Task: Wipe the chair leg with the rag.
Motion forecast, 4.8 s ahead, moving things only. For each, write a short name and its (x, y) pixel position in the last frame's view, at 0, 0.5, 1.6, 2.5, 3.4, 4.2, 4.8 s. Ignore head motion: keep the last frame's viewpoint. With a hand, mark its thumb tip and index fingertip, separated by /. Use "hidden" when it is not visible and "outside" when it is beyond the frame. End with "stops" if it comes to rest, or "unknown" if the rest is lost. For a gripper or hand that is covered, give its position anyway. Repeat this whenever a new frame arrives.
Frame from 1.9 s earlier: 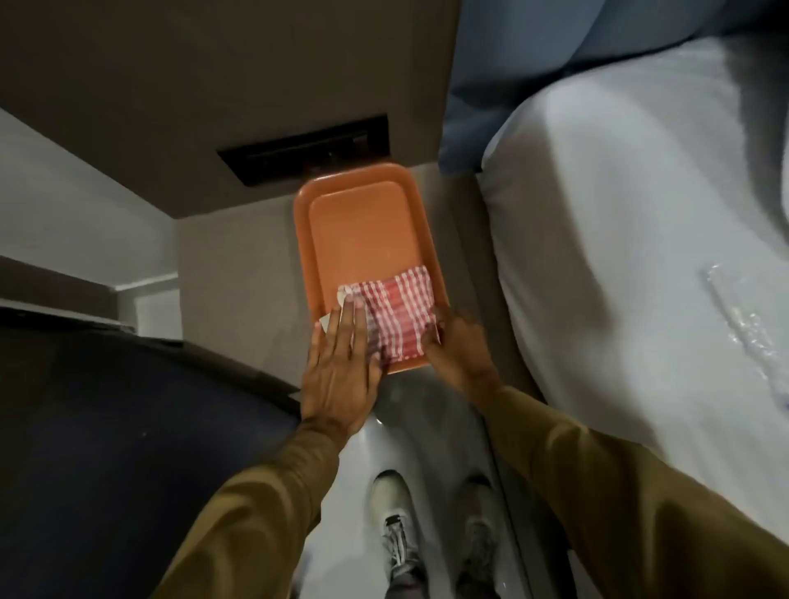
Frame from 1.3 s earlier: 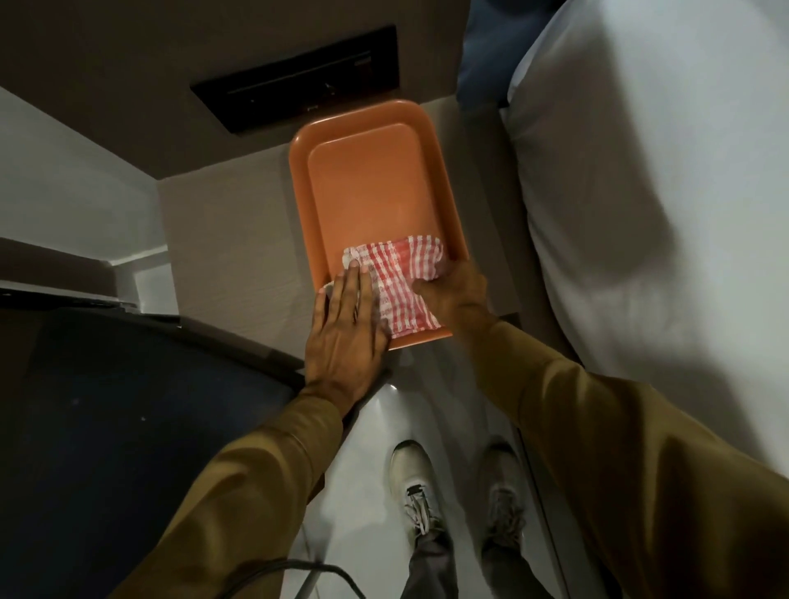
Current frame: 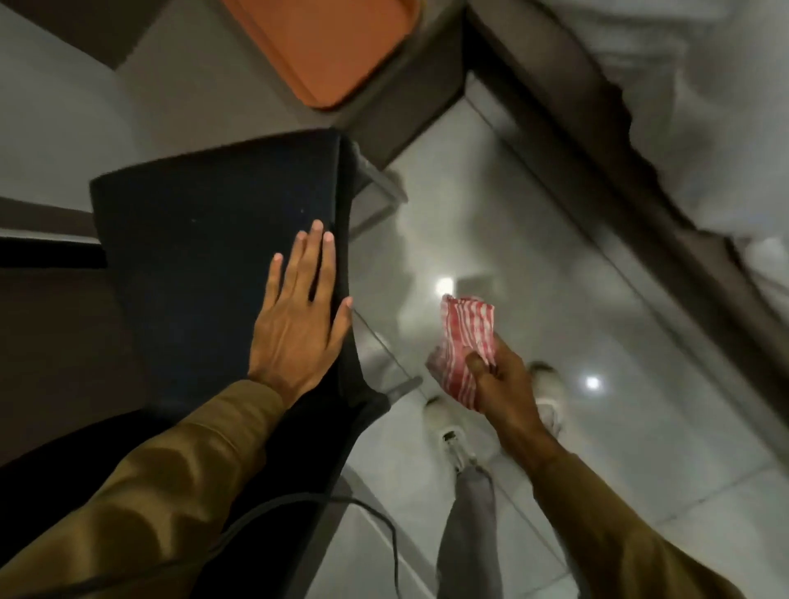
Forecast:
red and white checked rag: (464, 347) (468, 401) (400, 385) (401, 384) (395, 383) (399, 379) (405, 381)
left hand: (349, 296)/(324, 235) (389, 332)/(378, 279) (380, 325)/(370, 278) (383, 325)/(378, 278) (389, 328)/(385, 278) (388, 327)/(375, 275) (388, 328)/(379, 276)
right hand: (472, 350)/(470, 326) (466, 424)/(469, 401) (423, 381)/(390, 369) (413, 398)/(385, 389) (397, 402)/(389, 387) (400, 399)/(382, 406) (408, 394)/(389, 393)

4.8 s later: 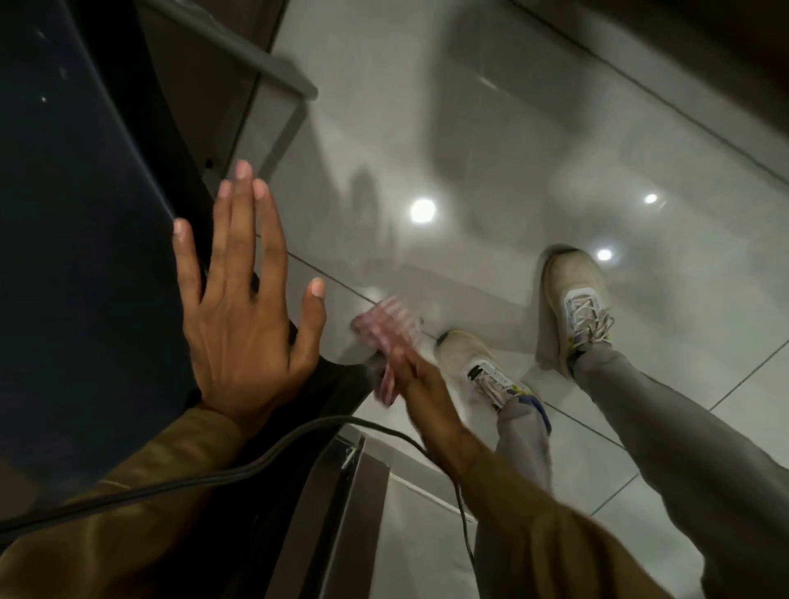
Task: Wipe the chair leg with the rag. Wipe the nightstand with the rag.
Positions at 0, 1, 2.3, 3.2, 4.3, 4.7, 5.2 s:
red and white checked rag: (388, 335) (373, 340) (388, 336) (396, 347) (402, 380) (371, 142) outside
left hand: (309, 269)/(249, 183) (309, 269)/(253, 183) (306, 268)/(256, 186) (304, 271)/(255, 187) (309, 278)/(258, 183) outside outside
right hand: (398, 350)/(373, 358) (379, 367)/(358, 387) (399, 339)/(386, 334) (392, 365)/(373, 343) (412, 380)/(391, 386) (382, 160)/(368, 155) outside

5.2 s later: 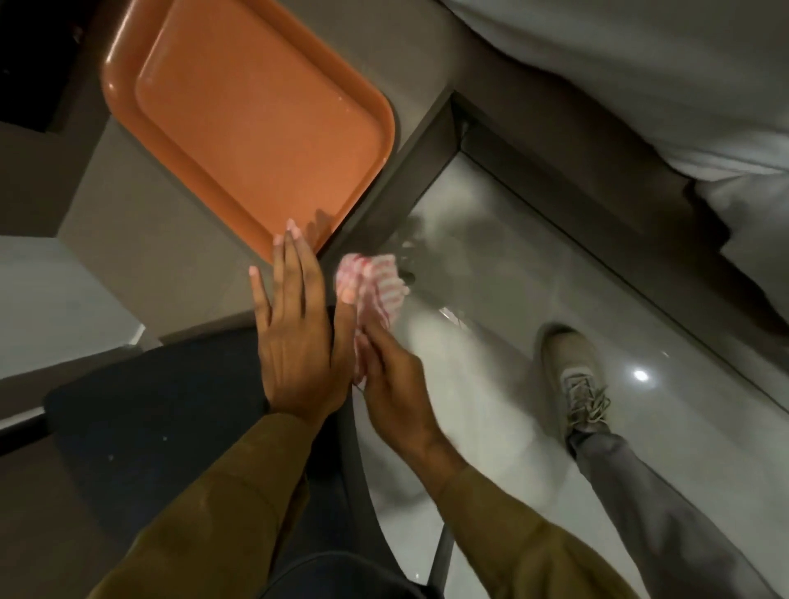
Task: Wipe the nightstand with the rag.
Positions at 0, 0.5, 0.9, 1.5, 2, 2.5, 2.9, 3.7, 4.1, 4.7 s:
red and white checked rag: (372, 291) (360, 281) (387, 270) (370, 269) (361, 278) (385, 268) (357, 276) (360, 275) (388, 269) (371, 277)
left hand: (341, 285)/(295, 233) (348, 281)/(300, 236) (346, 283)/(297, 237) (346, 284)/(302, 239) (349, 283)/(303, 240) (351, 285)/(304, 240) (354, 285)/(305, 239) (351, 286)/(306, 241) (350, 284)/(306, 236) (353, 286)/(309, 242)
right hand: (359, 339)/(341, 321) (375, 329)/(368, 311) (387, 293)/(388, 279) (373, 290)/(365, 288) (357, 313)/(344, 302) (388, 275)/(373, 278) (365, 306)/(343, 304) (368, 313)/(351, 305) (397, 279)/(389, 276) (387, 294)/(374, 297)

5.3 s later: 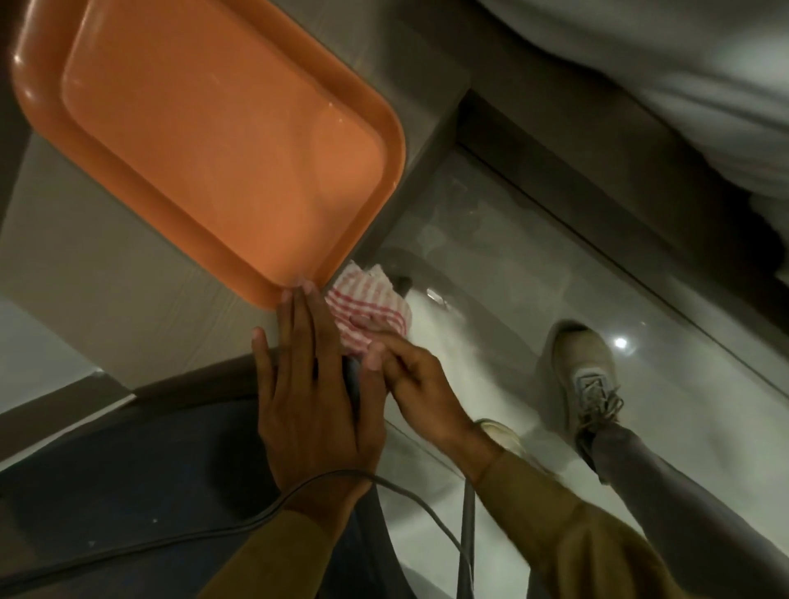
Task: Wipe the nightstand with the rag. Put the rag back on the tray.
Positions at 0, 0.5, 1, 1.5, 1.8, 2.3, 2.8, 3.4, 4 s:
red and white checked rag: (366, 306) (372, 311) (387, 286) (376, 311) (392, 284) (382, 328) (362, 220) (259, 163) (293, 186)
left hand: (369, 348)/(308, 292) (362, 350)/(310, 289) (357, 350)/(305, 288) (359, 347)/(306, 289) (360, 348)/(307, 285) (359, 348)/(316, 286) (263, 216)/(324, 200) (268, 211)/(150, 187) (319, 245)/(243, 194)
right hand: (377, 349)/(356, 341) (381, 345)/(359, 342) (399, 312)/(388, 291) (386, 373)/(369, 348) (407, 305)/(403, 281) (398, 370)/(379, 346) (421, 84)/(312, 202) (289, 136)/(283, 74) (300, 143)/(318, 135)

